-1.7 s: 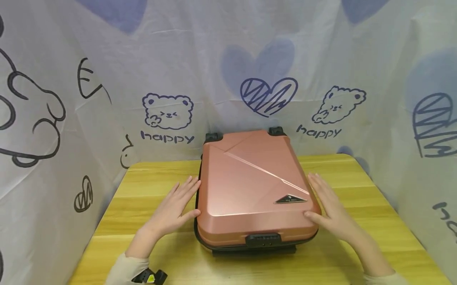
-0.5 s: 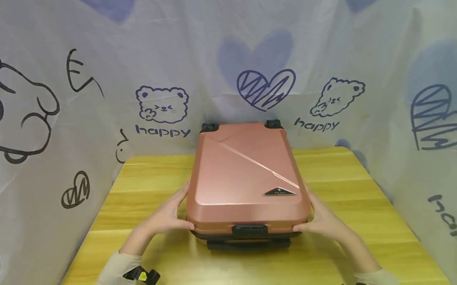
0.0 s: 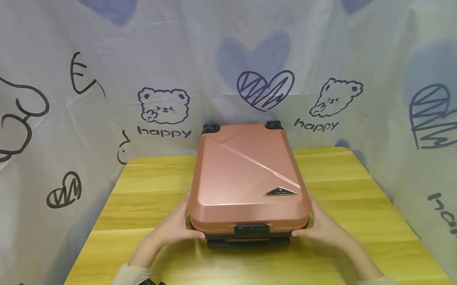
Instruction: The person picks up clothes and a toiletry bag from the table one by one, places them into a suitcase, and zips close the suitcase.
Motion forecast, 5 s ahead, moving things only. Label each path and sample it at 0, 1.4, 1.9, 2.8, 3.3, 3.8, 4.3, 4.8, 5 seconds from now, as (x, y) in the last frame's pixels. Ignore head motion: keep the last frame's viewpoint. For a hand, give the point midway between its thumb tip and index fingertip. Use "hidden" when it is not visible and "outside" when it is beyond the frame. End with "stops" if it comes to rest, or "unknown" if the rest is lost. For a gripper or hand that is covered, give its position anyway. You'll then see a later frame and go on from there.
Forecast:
left hand: (201, 206) (200, 203) (203, 204) (247, 216) stops
right hand: (291, 203) (291, 202) (300, 205) (301, 208) (306, 206) (308, 215) (307, 225) (297, 235) (292, 238)

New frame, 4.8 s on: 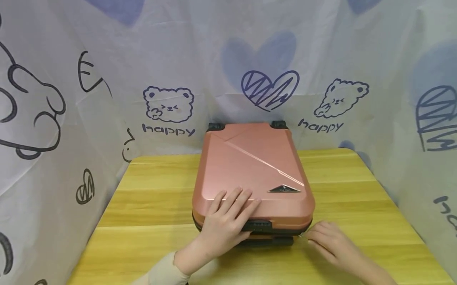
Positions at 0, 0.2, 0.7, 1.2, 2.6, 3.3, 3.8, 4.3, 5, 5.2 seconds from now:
left hand: (252, 212) (252, 213) (252, 214) (251, 215) (229, 217) (235, 241) (248, 241) (245, 238) (237, 239) (227, 238)
right hand: (300, 236) (295, 238) (281, 241) (267, 240) (255, 240) (261, 217) (260, 215) stops

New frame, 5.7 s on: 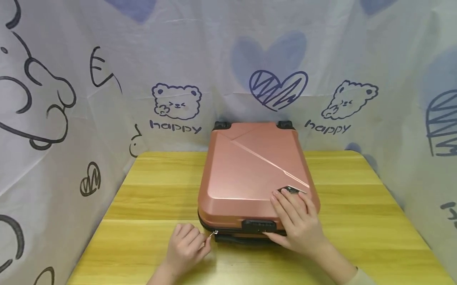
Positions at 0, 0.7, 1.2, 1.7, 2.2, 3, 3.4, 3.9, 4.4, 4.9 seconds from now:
left hand: (206, 233) (203, 230) (196, 226) (193, 220) (192, 210) (199, 201) (200, 182) (213, 156) (223, 138) (225, 133)

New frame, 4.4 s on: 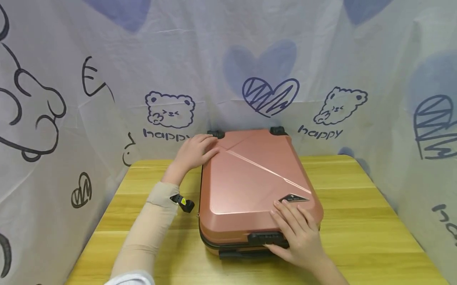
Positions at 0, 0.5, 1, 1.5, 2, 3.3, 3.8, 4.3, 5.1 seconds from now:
pink hard-shell suitcase: (257, 189) (257, 189) (261, 193) (264, 198) (267, 200) (263, 189) (256, 183) (256, 177) (259, 173)
left hand: (217, 144) (219, 139) (214, 146) (209, 157) (208, 172) (218, 190) (220, 191) (225, 189) (232, 182)
right hand: (265, 223) (265, 223) (278, 227) (296, 228) (312, 212) (308, 180) (292, 183) (292, 184) (299, 192)

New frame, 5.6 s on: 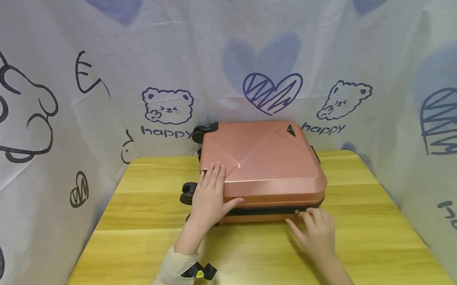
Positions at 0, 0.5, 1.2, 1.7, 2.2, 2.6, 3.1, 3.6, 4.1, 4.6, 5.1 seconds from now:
left hand: (232, 181) (232, 181) (232, 180) (232, 181) (227, 182) (213, 187) stops
right hand: (290, 215) (294, 214) (287, 215) (292, 215) (308, 218) (302, 218) (300, 217) (293, 216) (266, 218) (241, 218) (228, 217)

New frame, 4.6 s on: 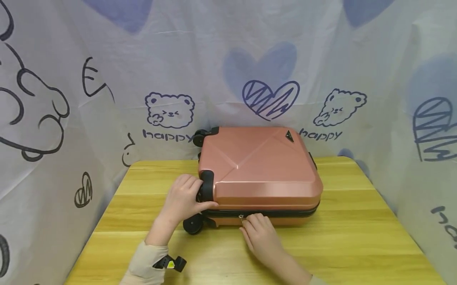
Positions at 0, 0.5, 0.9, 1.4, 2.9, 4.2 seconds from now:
left hand: (209, 193) (209, 191) (206, 195) (217, 211) (225, 218) (219, 218)
right hand: (239, 220) (227, 219) (238, 210) (255, 187) stops

